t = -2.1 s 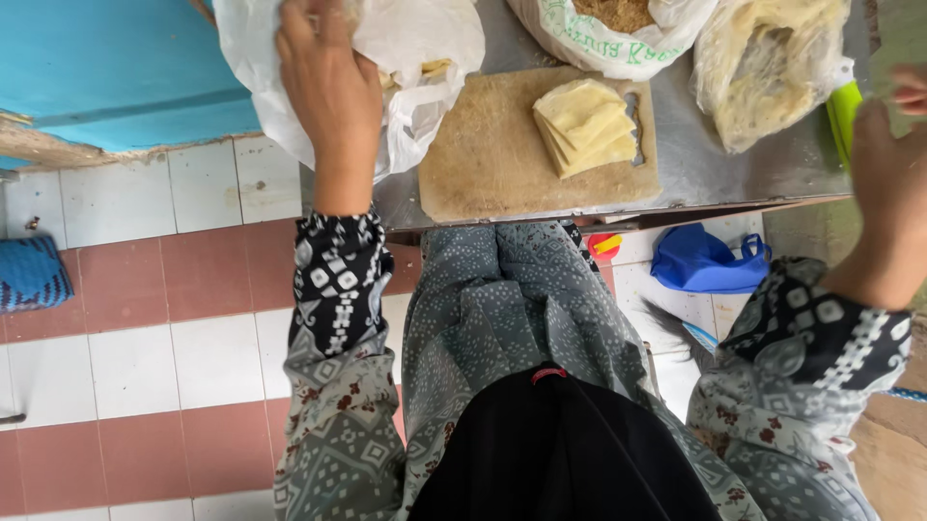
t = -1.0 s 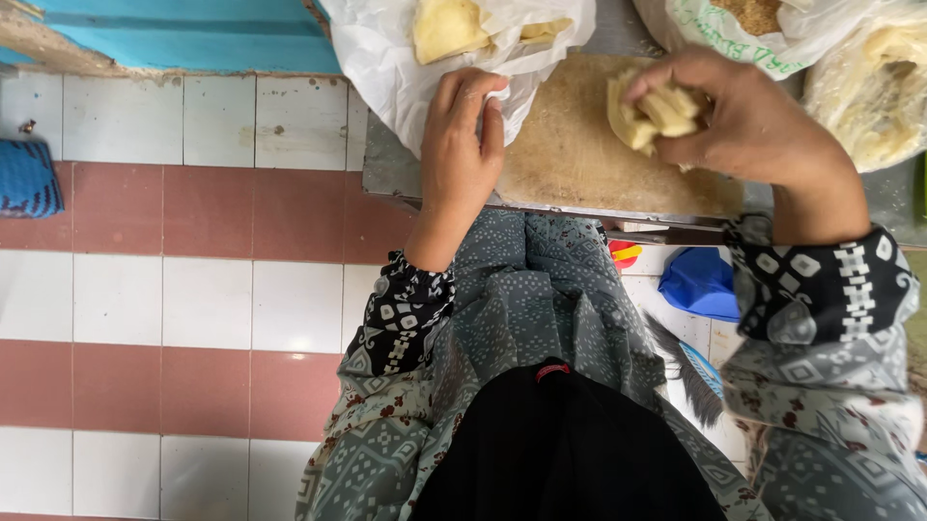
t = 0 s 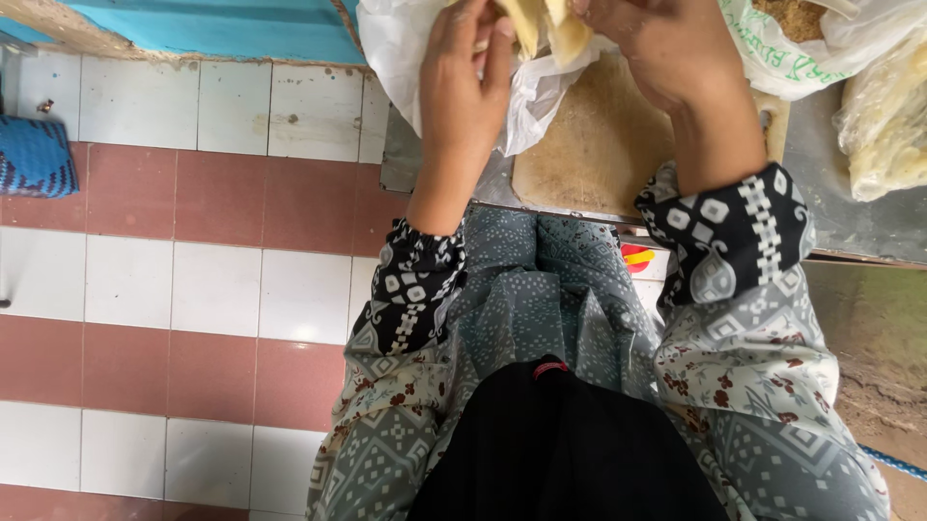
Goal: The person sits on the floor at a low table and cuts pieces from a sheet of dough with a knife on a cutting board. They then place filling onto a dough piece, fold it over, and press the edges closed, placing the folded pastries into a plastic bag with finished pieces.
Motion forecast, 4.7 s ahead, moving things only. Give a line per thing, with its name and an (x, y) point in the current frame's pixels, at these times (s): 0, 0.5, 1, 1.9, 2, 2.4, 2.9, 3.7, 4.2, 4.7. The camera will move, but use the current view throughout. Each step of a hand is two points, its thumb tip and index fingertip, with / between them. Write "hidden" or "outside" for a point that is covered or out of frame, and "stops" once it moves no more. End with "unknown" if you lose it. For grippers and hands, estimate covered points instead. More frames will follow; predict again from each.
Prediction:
stack of yellow dough wrappers: (533, 22) (502, 37) stops
pale triangular dough wrapper: hidden (611, 148) (596, 138) (613, 150) (627, 144) (653, 159) (653, 172) (660, 170) (700, 193) (635, 177)
thin bunch of yellow dough wrappers: hidden hidden hidden hidden hidden (518, 77) (531, 95) stops
left hand: (509, 18)/outside (589, 158)/(581, 126) (586, 150)/(579, 119) (611, 167)/(609, 148) (611, 168)/(611, 151) (503, 86)/(511, 82) (637, 162)/(635, 162) (647, 166)/(673, 104) (697, 184)/(740, 91) (614, 174)/(623, 114)
right hand: outside (641, 134)/(648, 108) (603, 171)/(618, 155) (630, 164)/(621, 156) (625, 166)/(616, 161) (695, 161)/(697, 162) (660, 190)/(686, 169) (905, 140)/(897, 103) (899, 116)/(884, 95) (825, 170)/(797, 146)

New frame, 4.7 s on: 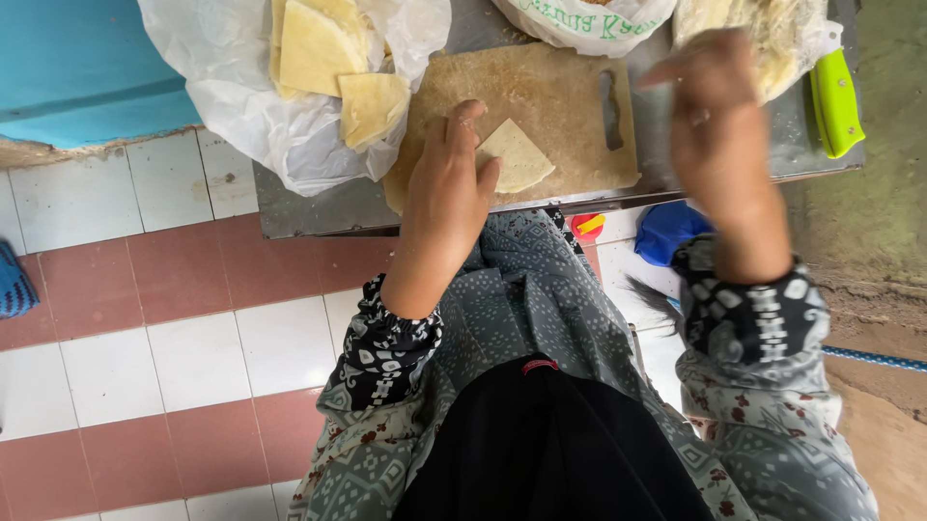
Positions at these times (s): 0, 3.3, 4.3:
left hand: (495, 160)/(478, 100) (482, 162)/(473, 148) (482, 167)/(464, 137)
right hand: (691, 103)/(655, 87) outside (608, 163)/(600, 163)

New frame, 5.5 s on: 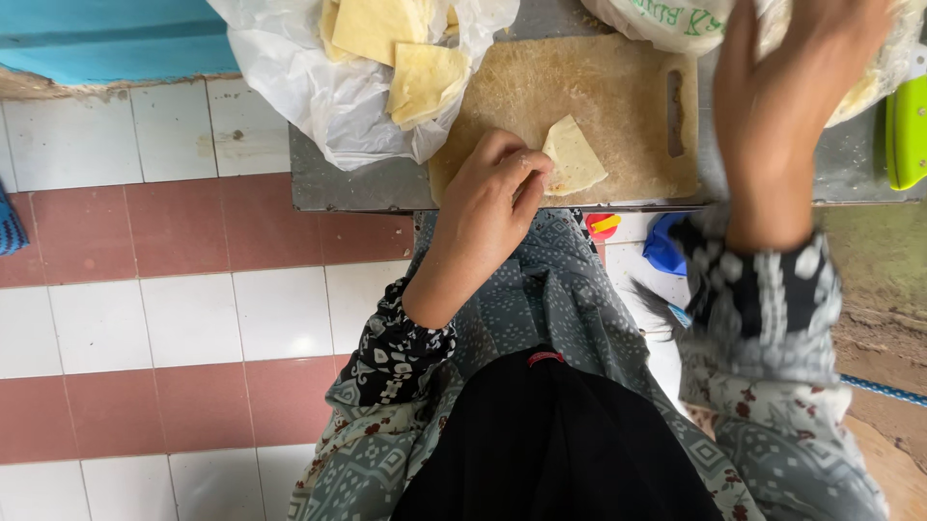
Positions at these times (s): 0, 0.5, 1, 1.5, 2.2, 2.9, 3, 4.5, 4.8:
pale triangular dough wrapper: (571, 158) (566, 154) (565, 149) (560, 152) (563, 148) (565, 145) (567, 145) (565, 146) (558, 139)
left hand: (542, 174)/(541, 165) (551, 174)/(541, 166) (556, 176)/(554, 167) (548, 204)/(553, 171) (555, 205)/(553, 174) (562, 175)/(551, 171) (553, 174)/(540, 168) (548, 170)/(542, 156) (551, 162)/(540, 123)
right hand: (766, 8)/outside (595, 170)/(600, 158) (583, 189)/(579, 170) (577, 191)/(576, 172) (573, 186)/(580, 173) (572, 189)/(579, 175) (575, 182)/(584, 173) (568, 183)/(578, 150) (565, 167)/(581, 141)

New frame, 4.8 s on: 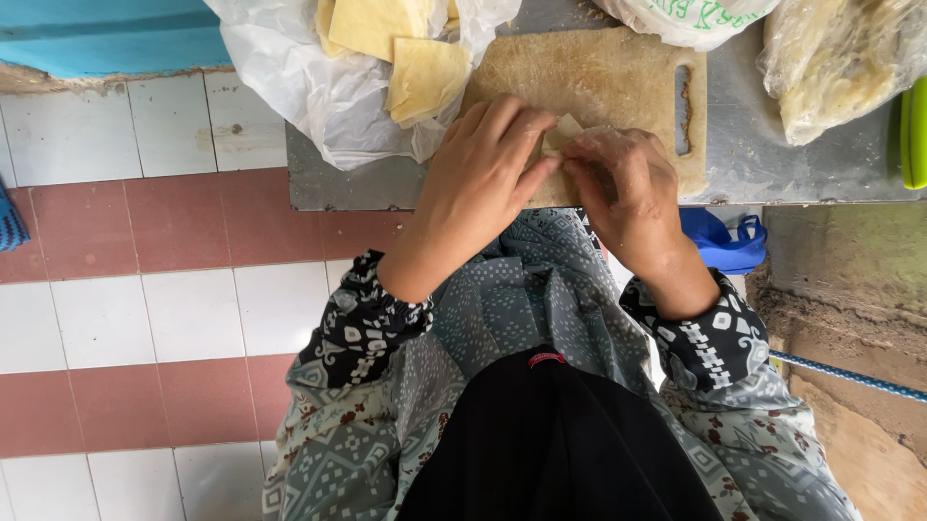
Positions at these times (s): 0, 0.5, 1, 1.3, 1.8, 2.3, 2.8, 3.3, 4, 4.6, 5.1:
pale triangular dough wrapper: (562, 136) (568, 129) (576, 116) (569, 112) hidden hidden hidden hidden hidden hidden hidden
thin bunch of yellow dough wrappers: (427, 78) (427, 78) (427, 78) (427, 78) (427, 78) (427, 78) (436, 58) (434, 62) (432, 69) stops
pale triangular dough wrapper: hidden hidden hidden hidden hidden hidden hidden (434, 85) (401, 99) stops
left hand: (554, 159)/(544, 119) (554, 147)/(558, 110) (548, 136)/(575, 47) (446, 100)/(406, 15) (394, 116)/(337, 52) (370, 109)/(358, 125) (407, 85)/(394, 62) (419, 90)/(421, 59) (382, 101)/(380, 78) (390, 105)/(376, 72) (410, 113)/(372, 74)
right hand: (569, 164)/(586, 138) (573, 159)/(590, 121) (598, 142)/(620, 58) (586, 125)/(618, 29) unknown

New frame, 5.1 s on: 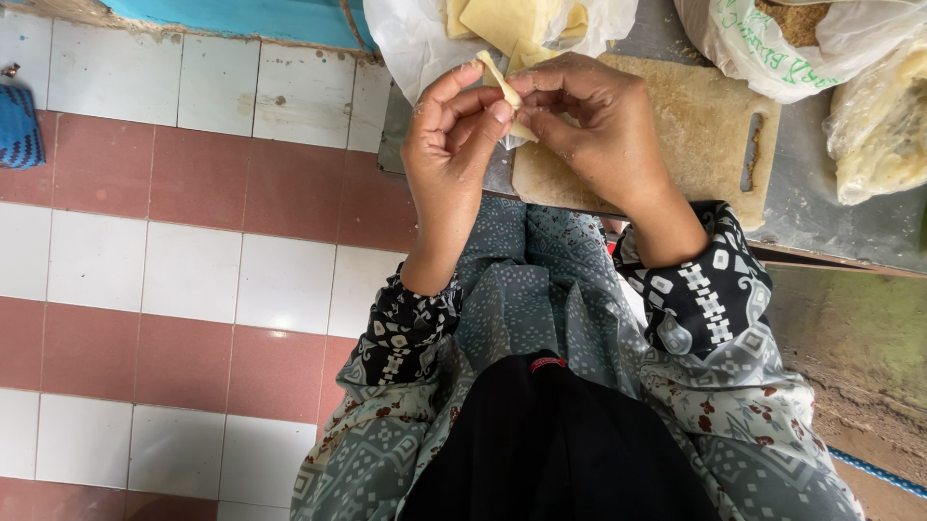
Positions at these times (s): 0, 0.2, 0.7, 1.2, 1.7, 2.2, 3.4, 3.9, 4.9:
pale triangular dough wrapper: (503, 90) (502, 86) (520, 101) (594, 90) (663, 138) (667, 183) (737, 182) (770, 203) hidden
small yellowish dough wrapper: hidden hidden hidden (467, 108) (490, 58) (494, 61) (494, 61) (494, 61) (503, 64)
left hand: (503, 110)/(478, 68) (510, 113)/(466, 56) (493, 114)/(441, 54) (439, 95)/(430, 60) (516, 106)/(520, 67) (604, 150)/(597, 126) (626, 136)/(636, 146) (677, 165)/(692, 152) (485, 71)/(472, 58)
right hand: (525, 110)/(515, 80) (527, 106)/(518, 72) (568, 77)/(568, 49) (646, 57)/(639, 48) (653, 184)/(639, 151) (659, 210)/(658, 181) (688, 167)/(714, 131) (722, 214)/(739, 184) (580, 83)/(577, 52)

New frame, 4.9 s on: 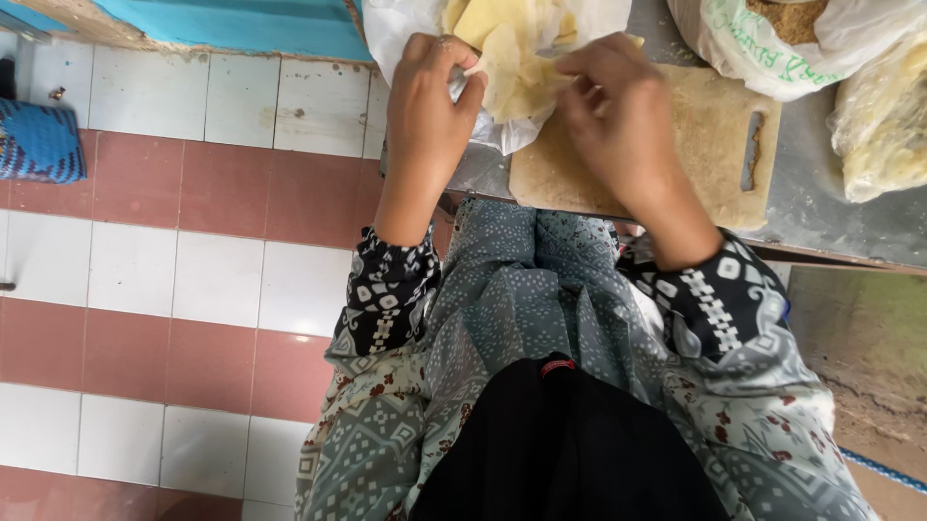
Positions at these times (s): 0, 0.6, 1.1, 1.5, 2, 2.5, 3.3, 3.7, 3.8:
small yellowish dough wrapper: (501, 69) (614, 64) (614, 64) (614, 64) (610, 44) (620, 123) (599, 157) (602, 154) (598, 167)
left hand: (484, 77)/(470, 65) (583, 116)/(589, 75) (528, 90)/(510, 105) (569, 103)/(556, 71) (565, 101)/(557, 59) (595, 132)/(594, 121) (596, 160)/(599, 85) (594, 168)/(580, 75) (592, 169)/(588, 92)
right hand: (576, 85)/(571, 54) (698, 150)/(707, 137) (644, 89)/(627, 74) (630, 51)/(623, 43) (612, 44)/(611, 38) (624, 124)/(631, 104) (614, 159)/(617, 122) (611, 154)/(613, 140) (610, 157)/(614, 142)

